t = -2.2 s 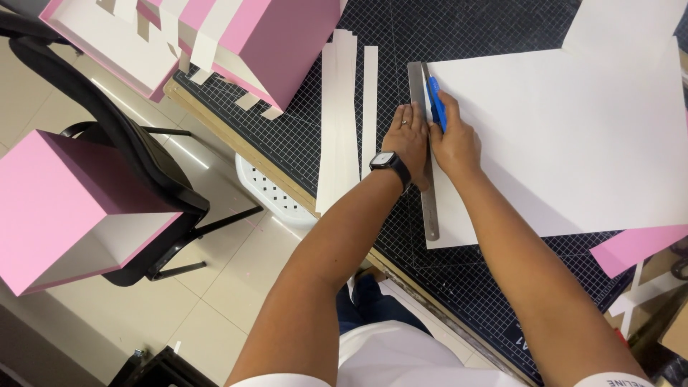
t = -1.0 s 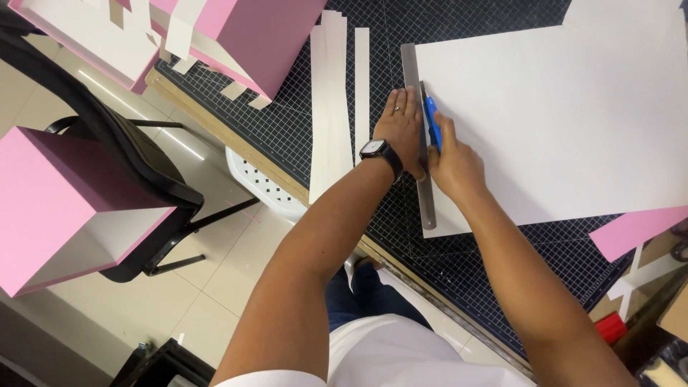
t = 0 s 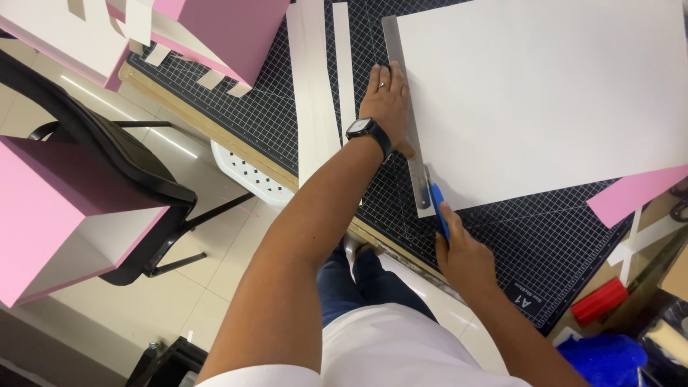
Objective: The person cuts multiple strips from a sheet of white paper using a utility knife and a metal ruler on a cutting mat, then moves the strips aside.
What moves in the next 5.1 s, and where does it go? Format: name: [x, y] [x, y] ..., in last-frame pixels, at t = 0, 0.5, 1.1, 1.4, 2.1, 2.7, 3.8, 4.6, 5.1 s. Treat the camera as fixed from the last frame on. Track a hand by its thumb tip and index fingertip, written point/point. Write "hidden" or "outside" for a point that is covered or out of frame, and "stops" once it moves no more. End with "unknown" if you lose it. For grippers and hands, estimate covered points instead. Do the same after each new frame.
blue utility knife: [437, 201] [442, 232] [460, 269] [478, 186] [530, 203] [529, 212] [511, 176] [466, 162] [472, 166]
metal ruler: [407, 114] [407, 114] [407, 111] [411, 116] [469, 142] [479, 149] [441, 125] [427, 103] [427, 103]
white paper strip: hidden hidden hidden hidden [416, 115] [415, 118] [333, 92] stops
left hand: [414, 160]/[406, 76] [415, 160]/[404, 75] [415, 156]/[406, 72] [418, 153]/[403, 78] [399, 57]/outside [406, 55]/outside [447, 132]/[450, 97] [432, 111]/[427, 59] [433, 112]/[425, 59]
right hand: [438, 237]/[443, 205] [443, 267]/[449, 236] [459, 295]/[467, 259] [451, 207]/[464, 207] [486, 219]/[507, 224] [484, 229]/[509, 230] [461, 199]/[480, 195] [433, 187]/[463, 173] [435, 189]/[465, 177]

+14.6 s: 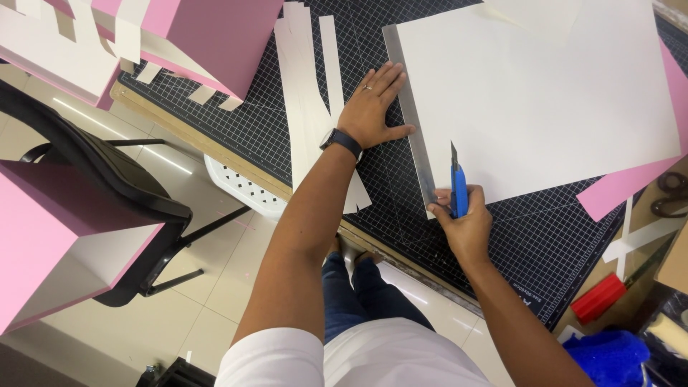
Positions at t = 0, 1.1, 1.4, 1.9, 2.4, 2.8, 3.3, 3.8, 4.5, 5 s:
left hand: [414, 128]/[405, 73] [415, 132]/[406, 75] [414, 131]/[405, 81] [401, 92]/[403, 88] [402, 87]/[394, 90] [397, 86]/[395, 88] [396, 88]/[396, 88] [399, 87]/[398, 88] [404, 103]/[406, 89] [417, 138]/[409, 84]

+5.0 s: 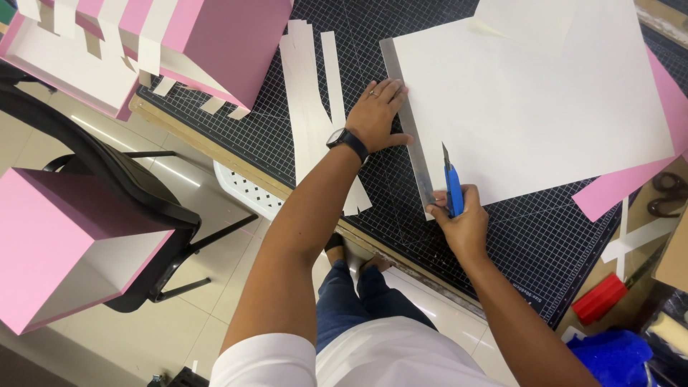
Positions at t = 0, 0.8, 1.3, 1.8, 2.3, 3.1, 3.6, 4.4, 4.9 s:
blue utility knife: [451, 182] [451, 181] [450, 181] [451, 180] [452, 180] [449, 181] [449, 181] [444, 183] [442, 114]
left hand: [415, 142]/[406, 92] [414, 141]/[413, 99] [412, 142]/[411, 99] [413, 145]/[411, 98] [412, 147]/[411, 90] [413, 147]/[404, 86] [415, 152]/[399, 82] [411, 170]/[395, 91] [407, 172]/[393, 91]
right hand: [428, 207]/[449, 194] [427, 208]/[450, 194] [428, 207]/[449, 194] [426, 206]/[450, 192] [426, 205]/[446, 192] [425, 207]/[445, 194] [424, 208]/[444, 195] [420, 206]/[444, 194] [433, 138]/[452, 112]

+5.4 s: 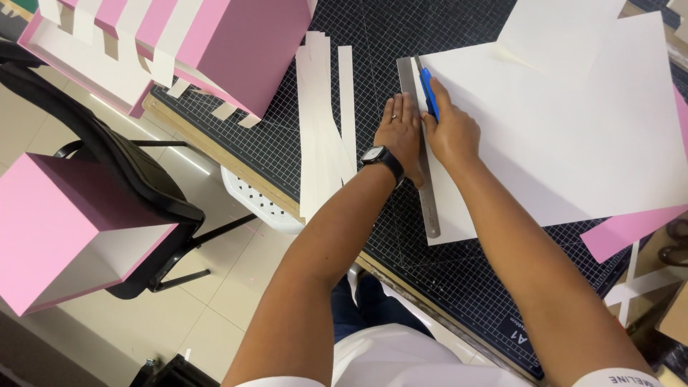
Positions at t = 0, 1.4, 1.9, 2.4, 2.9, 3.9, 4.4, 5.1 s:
blue utility knife: [428, 88] [424, 102] [432, 146] [443, 205] [451, 259] [484, 250] [466, 205] [536, 314]
metal ruler: [419, 148] [420, 147] [420, 146] [420, 145] [419, 146] [424, 148] [430, 164] [502, 238]
left hand: [419, 190]/[417, 108] [421, 184]/[416, 106] [421, 183]/[416, 106] [424, 190]/[420, 103] [424, 190]/[419, 103] [427, 181]/[423, 100] [397, 62]/[410, 51] [421, 91]/[407, 36]
right hand: [424, 114]/[432, 81] [431, 136]/[431, 100] [436, 184]/[437, 144] [445, 242]/[452, 206] [455, 296]/[459, 259] [467, 265]/[473, 263] [438, 230]/[457, 228] [498, 319]/[526, 323]

